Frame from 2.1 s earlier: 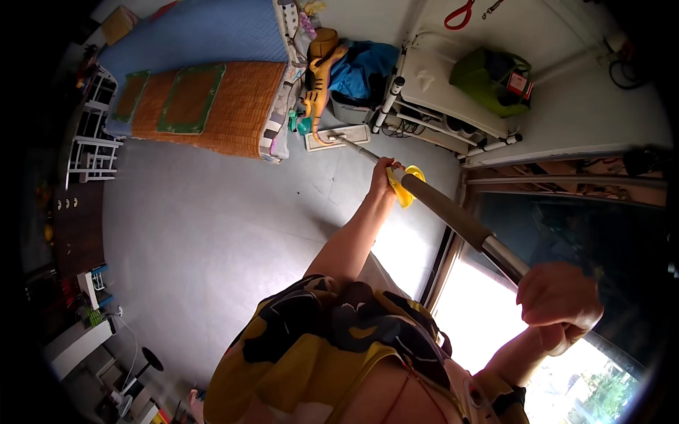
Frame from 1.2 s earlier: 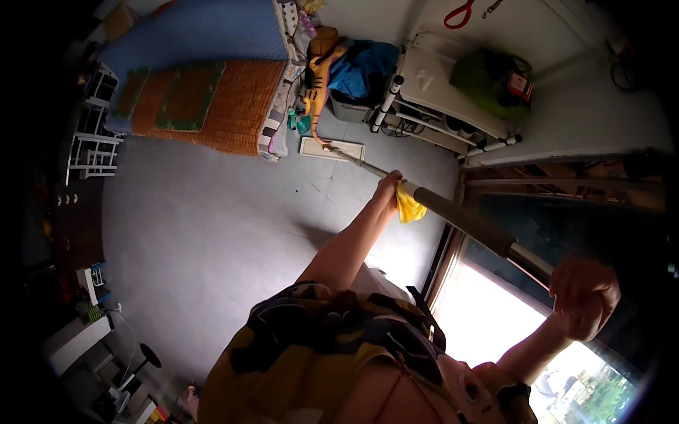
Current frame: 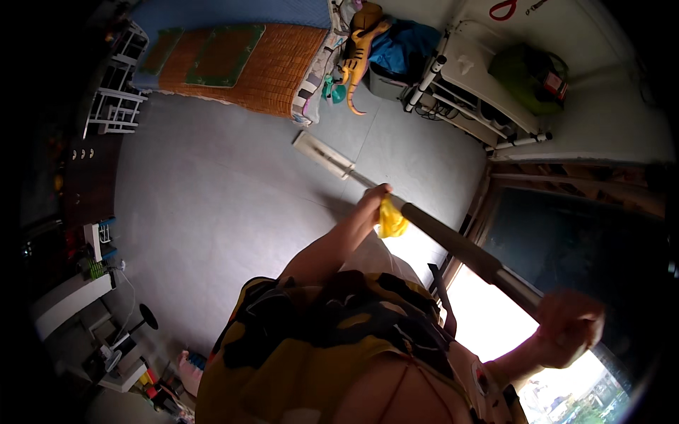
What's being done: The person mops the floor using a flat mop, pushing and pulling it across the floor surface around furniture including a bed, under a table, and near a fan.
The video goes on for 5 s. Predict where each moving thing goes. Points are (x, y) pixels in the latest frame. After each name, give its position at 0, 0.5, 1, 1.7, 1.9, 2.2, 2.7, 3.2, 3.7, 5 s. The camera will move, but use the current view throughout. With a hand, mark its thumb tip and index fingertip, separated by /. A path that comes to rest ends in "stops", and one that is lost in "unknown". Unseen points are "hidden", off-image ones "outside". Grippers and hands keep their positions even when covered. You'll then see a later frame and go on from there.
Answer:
flat mop with long handle: (403, 207) (428, 294) (464, 315) (283, 278) (249, 258) (280, 271) (441, 297) (473, 267) (389, 237) (201, 211)
yellow cloth: (392, 220) (408, 275) (458, 299) (308, 267) (273, 248) (295, 260) (434, 285) (462, 261) (408, 234) (235, 212)
left hand: (390, 185)/(387, 190) (417, 246)/(416, 249) (475, 278)/(473, 283) (307, 240)/(303, 243) (270, 224)/(270, 226) (294, 235)/(294, 238) (447, 264)/(443, 264) (478, 239)/(475, 241) (415, 207)/(407, 210) (222, 192)/(223, 197)
right hand: (568, 316)/(562, 318) (518, 412)/(522, 407) outside (377, 416)/(373, 402) (301, 359)/(295, 344) (344, 380)/(345, 375) outside (492, 387)/(496, 376) (443, 405)/(440, 394) (209, 242)/(218, 231)

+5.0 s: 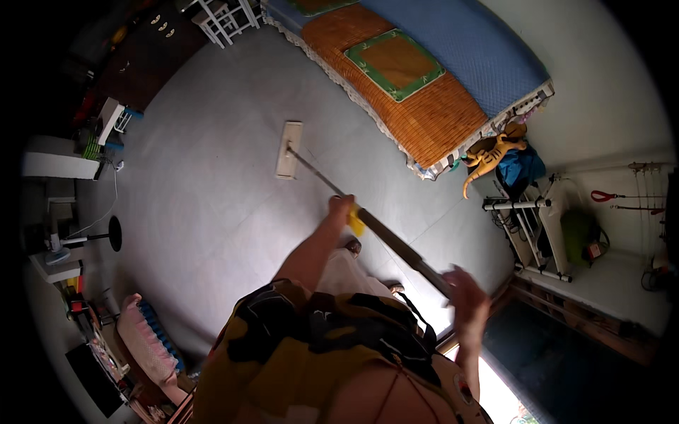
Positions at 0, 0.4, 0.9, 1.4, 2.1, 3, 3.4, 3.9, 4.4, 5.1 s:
flat mop with long handle: (360, 212) (400, 225) (466, 245) (442, 178) (363, 69) (277, 61) (274, 102) (410, 102) (429, 122) (237, 128)
yellow cloth: (355, 223) (395, 235) (456, 255) (434, 192) (372, 94) (306, 87) (298, 127) (416, 123) (434, 145) (282, 139)
left hand: (354, 196)/(351, 200) (397, 209)/(395, 213) (464, 232)/(457, 234) (435, 168)/(428, 173) (367, 73)/(365, 80) (286, 74)/(290, 80) (278, 113)/(282, 116) (399, 100)/(399, 107) (417, 121)/(418, 127) (258, 123)/(264, 126)
right hand: (457, 283)/(453, 273) (486, 308)/(487, 296) (535, 332)/(535, 323) (514, 246)/(514, 234) (427, 84)/(418, 68) (344, 3)/(327, 7) (348, 52)/(335, 54) (537, 105)/(520, 95) (548, 123)/(537, 115) (291, 111)/(280, 111)

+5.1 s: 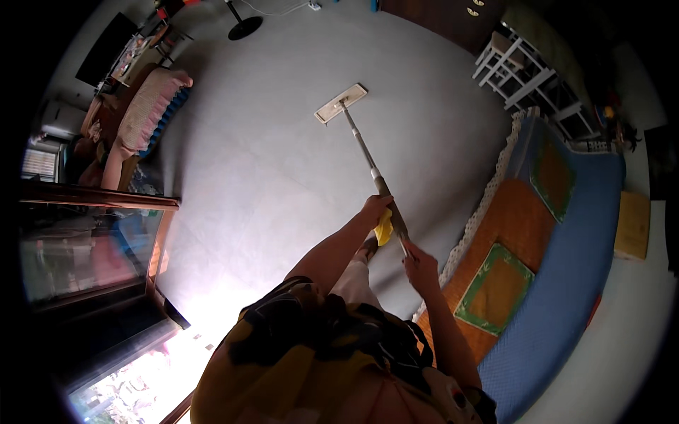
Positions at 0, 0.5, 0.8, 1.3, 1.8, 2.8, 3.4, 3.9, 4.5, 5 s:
flat mop with long handle: (379, 180) (424, 200) (504, 250) (551, 239) (551, 170) (582, 156) (574, 138) (544, 148) (527, 153) (540, 157)
yellow cloth: (383, 228) (405, 208) (479, 258) (526, 252) (526, 196) (561, 177) (554, 161) (530, 157) (508, 161) (517, 171)
left hand: (393, 195)/(392, 199) (413, 173)/(412, 183) (491, 235)/(489, 239) (537, 232)/(536, 236) (532, 176)/(533, 182) (566, 163)/(566, 166) (559, 150)/(558, 152) (539, 151)/(537, 153) (520, 156)/(517, 156) (528, 161)/(523, 164)
right hand: (408, 256)/(406, 240) (480, 297)/(477, 288) (550, 349)/(551, 338) (586, 317)/(586, 306) (620, 234)/(616, 223) (634, 200)/(631, 190) (619, 164)/(616, 158) (565, 187)/(566, 184) (542, 189)/(545, 183) (589, 214)/(585, 196)

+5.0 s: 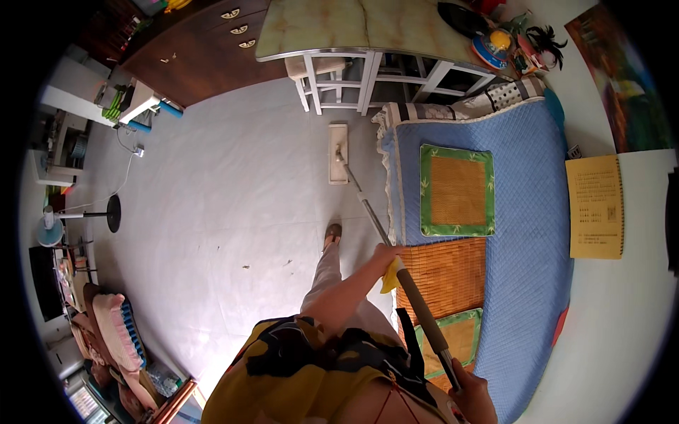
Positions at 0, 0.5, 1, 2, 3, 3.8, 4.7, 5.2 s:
flat mop with long handle: (402, 273) (397, 257) (405, 205) (420, 246) (387, 238) (337, 227) (399, 221) (272, 203)
yellow cloth: (390, 277) (390, 263) (407, 219) (416, 257) (383, 238) (337, 238) (400, 239) (285, 220)
left hand: (402, 248)/(397, 252) (392, 230)/(392, 235) (407, 186)/(407, 190) (421, 224)/(419, 232) (389, 217)/(388, 216) (338, 208)/(336, 212) (395, 203)/(394, 213) (274, 196)/(276, 200)
right hand: (458, 387)/(457, 358) (481, 372)/(478, 345) (485, 328)/(475, 290) (501, 376)/(498, 349) (437, 360)/(440, 334) (435, 326)/(418, 304) (538, 321)/(523, 294) (354, 241)/(338, 222)

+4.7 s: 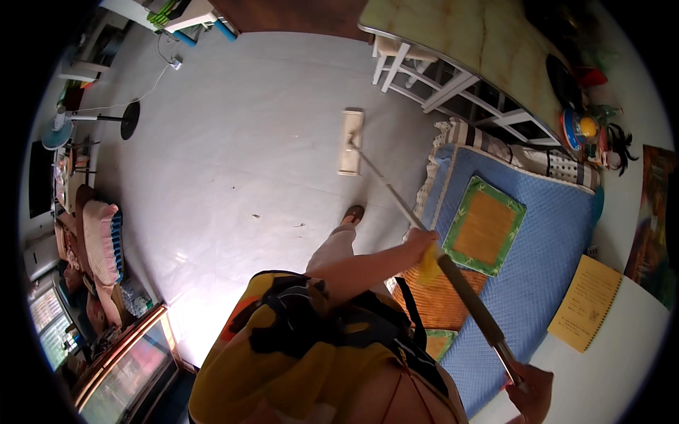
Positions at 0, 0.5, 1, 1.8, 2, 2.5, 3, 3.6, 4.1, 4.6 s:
flat mop with long handle: (443, 261) (326, 189) (437, 173) (385, 93) (309, 60) (246, 86) (311, 116) (461, 114) (393, 128) (290, 209)
yellow cloth: (429, 264) (323, 199) (426, 182) (386, 114) (325, 86) (288, 108) (329, 140) (455, 132) (401, 142) (314, 201)
left hand: (438, 232)/(432, 239) (321, 171)/(320, 175) (427, 153)/(425, 157) (381, 88)/(379, 96) (316, 62)/(319, 68) (260, 92)/(271, 97) (308, 121)/(313, 122) (443, 102)/(447, 108) (382, 113)/(386, 118) (292, 182)/(296, 186)
right hand: (513, 386)/(512, 365) (410, 275)/(403, 253) (512, 283)/(512, 259) (492, 149)/(482, 128) (393, 67)/(373, 49) outside/(281, 8) (443, 81)/(419, 70) (591, 183)/(583, 162) (539, 185)/(527, 166) (396, 258)/(383, 251)

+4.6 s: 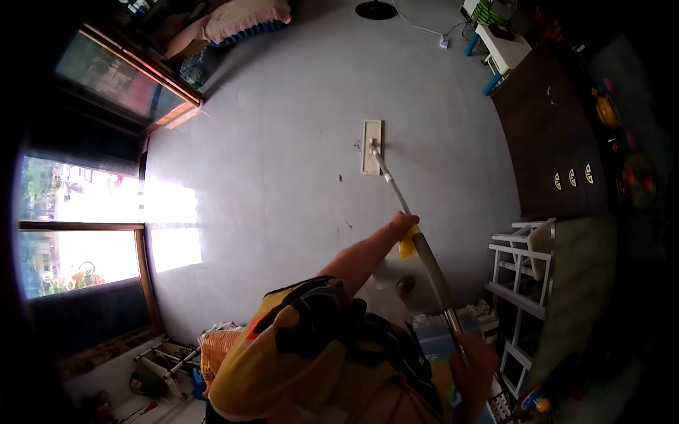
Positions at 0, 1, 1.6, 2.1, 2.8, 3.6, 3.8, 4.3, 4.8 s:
flat mop with long handle: (418, 237) (397, 397) (355, 295) (327, 141) (311, 389) (284, 302) (277, 215) (251, 201) (242, 292)
yellow cloth: (407, 244) (389, 393) (353, 297) (336, 231) (309, 385) (293, 304) (283, 251) (267, 232) (242, 309)
left hand: (419, 219)/(412, 221) (404, 372)/(402, 374) (368, 273)/(362, 269) (341, 192)/(348, 200) (329, 375)/(330, 378) (306, 280)/(305, 286) (296, 220)/(301, 228) (278, 196)/(284, 209) (260, 284)/(261, 293)
right hand: (461, 352)/(462, 341) outside (344, 406)/(357, 391) (330, 203)/(332, 190) outside (257, 392)/(271, 384) (248, 301)/(262, 290) (206, 292)/(220, 280) (205, 397)/(224, 390)

